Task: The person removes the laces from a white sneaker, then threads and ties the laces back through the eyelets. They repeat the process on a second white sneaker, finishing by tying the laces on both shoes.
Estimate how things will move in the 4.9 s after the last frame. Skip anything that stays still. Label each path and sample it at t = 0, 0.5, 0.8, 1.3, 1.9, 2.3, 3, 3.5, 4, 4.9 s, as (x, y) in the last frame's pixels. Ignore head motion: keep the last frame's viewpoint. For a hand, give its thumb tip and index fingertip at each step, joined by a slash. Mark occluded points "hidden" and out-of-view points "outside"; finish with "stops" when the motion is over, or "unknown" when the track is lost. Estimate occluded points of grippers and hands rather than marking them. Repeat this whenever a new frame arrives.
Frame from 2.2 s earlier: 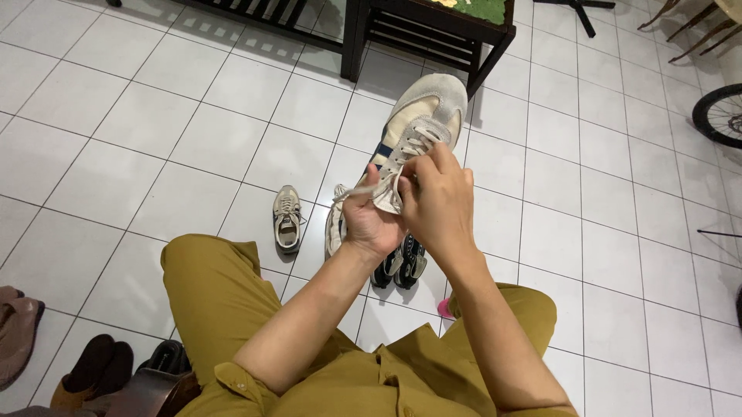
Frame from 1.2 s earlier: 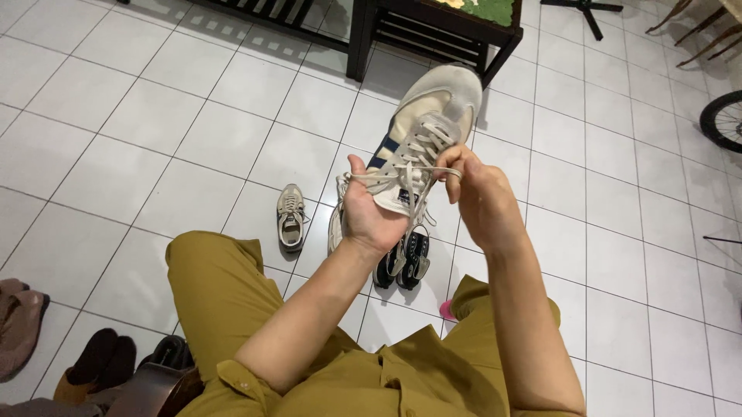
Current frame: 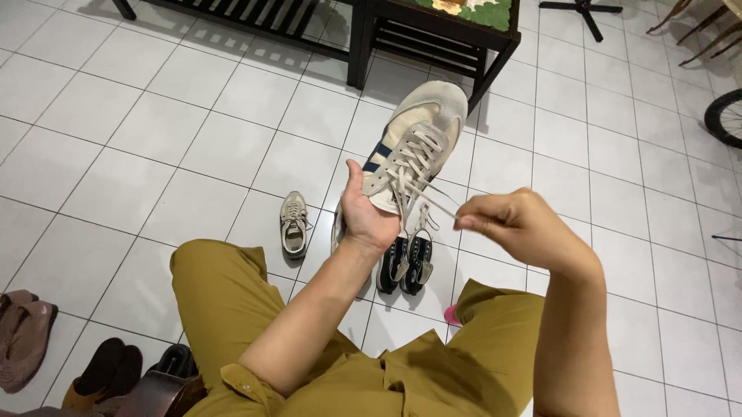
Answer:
white sneaker with navy stripes: (407, 156) (402, 156) (418, 158) (407, 159) (407, 168) (408, 161) (399, 144) (401, 142) (406, 148) (358, 130)
off-white shoelace: (417, 177) (422, 178) (438, 174) (420, 172) (416, 187) (418, 166) (401, 159) (396, 163) (407, 158) (389, 142)
left hand: (348, 158)/(402, 148) (343, 159)/(393, 147) (357, 161)/(410, 152) (352, 160)/(405, 151) (368, 163)/(419, 159) (367, 159)/(407, 150) (358, 147)/(398, 145) (352, 149)/(395, 139) (380, 150)/(410, 149) (328, 135)/(349, 123)
right hand: (471, 222)/(467, 224) (522, 208)/(520, 218) (601, 160)/(580, 173) (486, 164)/(487, 151) (412, 166)/(413, 166) (431, 195)/(434, 196) (380, 231)/(389, 230) (404, 189)/(412, 182) (419, 159)/(427, 159) (588, 180)/(570, 217)

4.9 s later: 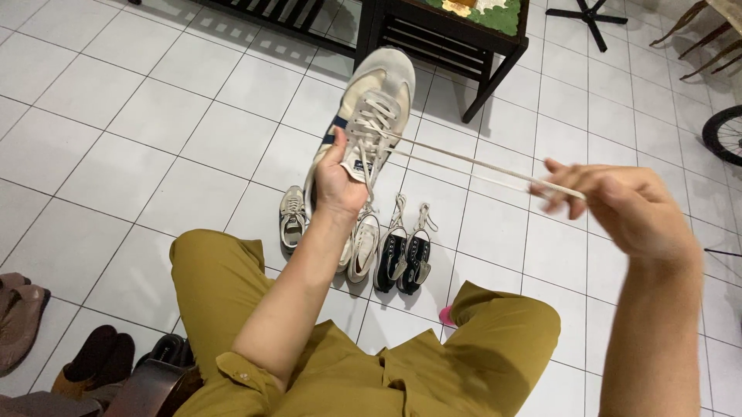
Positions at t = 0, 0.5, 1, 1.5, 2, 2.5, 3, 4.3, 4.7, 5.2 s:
white sneaker with navy stripes: (365, 127) (339, 119) (394, 129) (399, 149) (426, 154) (413, 159) (416, 157) (411, 145) (415, 144) (408, 158)
off-white shoelace: (400, 139) (355, 137) (402, 144) (408, 143) (437, 160) (434, 156) (455, 161) (418, 147) (422, 146) (422, 158)
left hand: (336, 131)/(356, 120) (311, 128)/(327, 111) (365, 135)/(397, 128) (377, 147)/(407, 141) (405, 151)/(441, 155) (390, 150)/(419, 149) (392, 155)/(422, 155) (381, 150)/(412, 148) (384, 150)/(414, 146) (385, 155)/(416, 156)
right hand: (598, 184)/(578, 220) (584, 231)/(604, 246) (400, 148)/(402, 135) (405, 160)/(428, 170) (443, 175)/(464, 177) (513, 152)/(490, 164) (689, 87)/(648, 124) (404, 186)/(409, 186) (426, 158)/(439, 150) (440, 158)/(433, 173)

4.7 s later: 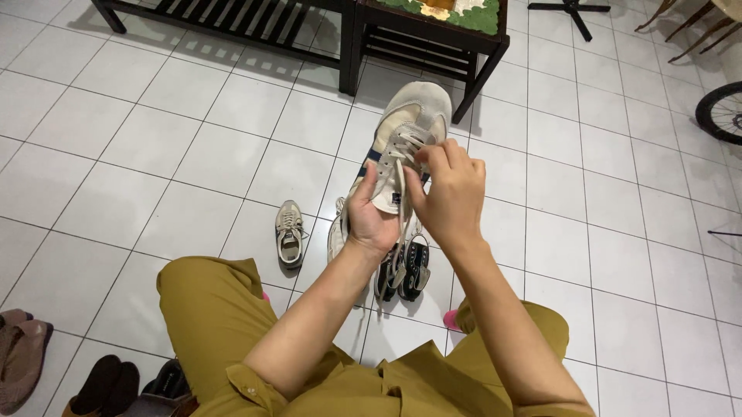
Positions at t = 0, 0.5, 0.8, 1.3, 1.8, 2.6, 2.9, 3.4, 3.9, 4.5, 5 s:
white sneaker with navy stripes: (398, 154) (393, 167) (377, 162) (358, 150) (358, 150) (380, 172) (385, 182) (389, 183) (395, 180) (388, 176) (393, 182)
off-white shoelace: (402, 156) (406, 167) (399, 168) (397, 160) (395, 146) (398, 155) (399, 177) (407, 180) (419, 186) (440, 176) (427, 183)
left hand: (367, 162)/(397, 156) (369, 166)/(401, 165) (354, 160)/(378, 150) (330, 150)/(355, 139) (329, 150)/(354, 139) (362, 169)/(389, 165) (370, 174)/(395, 173) (366, 174)/(394, 169) (376, 171)/(400, 172) (363, 173)/(389, 167) (373, 172)/(400, 169)
right hand: (407, 169)/(419, 159) (423, 166)/(418, 181) (437, 177)/(452, 205) (546, 228)/(557, 248) (668, 175)/(652, 192) (398, 171)/(405, 172) (397, 176)/(412, 175) (423, 176)/(415, 190) (452, 238)/(446, 234) (658, 193)/(625, 224) (666, 200)/(610, 225)

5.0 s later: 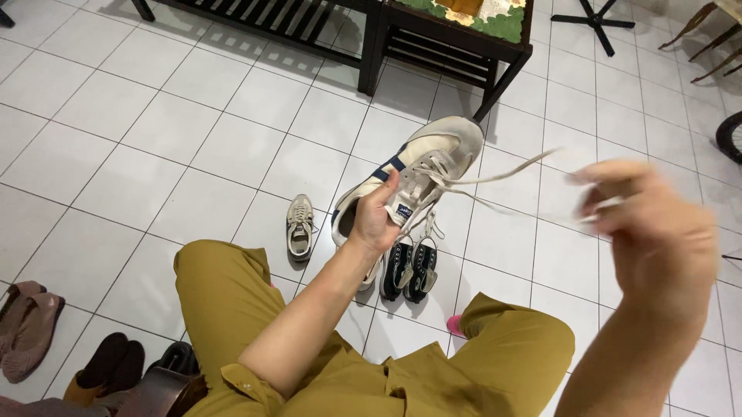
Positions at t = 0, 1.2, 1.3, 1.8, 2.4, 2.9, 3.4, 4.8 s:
white sneaker with navy stripes: (409, 181) (404, 176) (401, 180) (403, 166) (403, 164) (405, 160) (404, 169) (379, 165)
off-white shoelace: (446, 182) (428, 167) (426, 185) (418, 166) (413, 168) (414, 163) (422, 164) (422, 166)
left hand: (390, 170)/(418, 169) (402, 178)/(414, 172) (401, 177)/(409, 172) (377, 167)/(405, 160) (379, 167)/(408, 165) (376, 164)/(403, 156) (384, 164)/(411, 163) (353, 156)/(375, 150)
right hand: (690, 210)/(630, 234) (423, 179)/(427, 186) (438, 168)/(433, 181) (425, 184)/(435, 175) (400, 223)/(402, 215) (429, 166)/(436, 163) (437, 168)/(440, 171) (607, 247)/(597, 253)

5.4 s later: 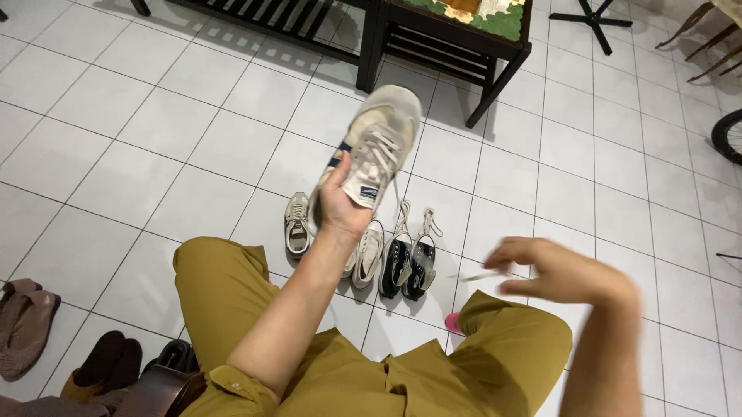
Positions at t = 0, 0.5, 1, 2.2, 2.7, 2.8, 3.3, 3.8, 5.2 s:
white sneaker with navy stripes: (371, 156) (398, 172) (406, 179) (407, 154) (408, 157) (408, 158) (408, 158) (410, 158) (410, 152)
off-white shoelace: (385, 158) (411, 162) (425, 174) (414, 160) stops
left hand: (344, 153)/(362, 145) (375, 166)/(403, 162) (384, 171)/(414, 166) (368, 156)/(401, 147) (370, 158)/(402, 149) (369, 156)/(402, 150) (370, 157)/(402, 153) stops
right hand: (504, 289)/(490, 267) (411, 163)/(417, 157) (438, 166)/(440, 176) (418, 211)/(418, 193) (439, 173)/(446, 169) (433, 177)/(443, 174) (416, 197)/(421, 188) (409, 190)/(428, 180) (407, 213)/(412, 228)

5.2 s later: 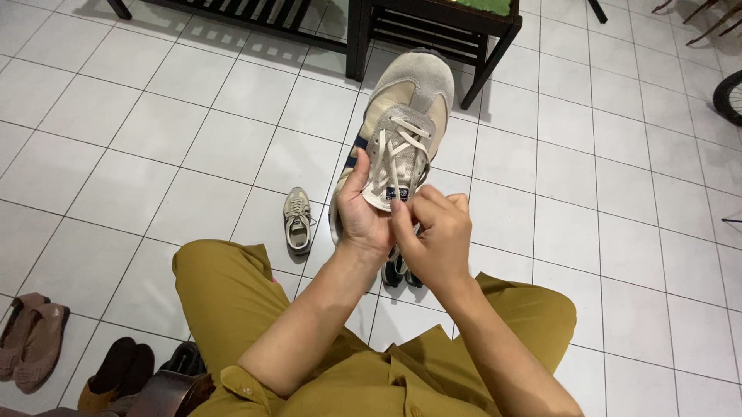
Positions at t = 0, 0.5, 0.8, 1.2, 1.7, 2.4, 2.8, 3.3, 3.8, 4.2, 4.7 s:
white sneaker with navy stripes: (395, 141) (403, 149) (398, 147) (403, 145) (411, 153) (419, 164) (423, 167) (425, 170) (414, 163) (414, 163) (410, 155)
off-white shoelace: (399, 151) (406, 146) (407, 155) (410, 164) (431, 154) (431, 162) (431, 160) (432, 153) (425, 159) (425, 162) (431, 155)
left hand: (354, 151)/(388, 147) (367, 157)/(397, 147) (361, 155)/(396, 149) (362, 155)/(398, 145) (374, 156)/(411, 143) (390, 158)/(426, 149) (393, 161)/(427, 155) (396, 166)/(427, 161) (384, 158)/(417, 149) (382, 160)/(417, 153) (372, 157)/(409, 146)
right hand: (395, 205)/(402, 220) (414, 167)/(416, 159) (400, 197)/(408, 194) (420, 205)/(424, 198) (466, 150)/(470, 160) (435, 138)/(439, 143) (416, 133)/(415, 128) (420, 132)/(419, 118) (439, 159)/(442, 144) (433, 179)/(437, 171) (445, 231)/(442, 214)

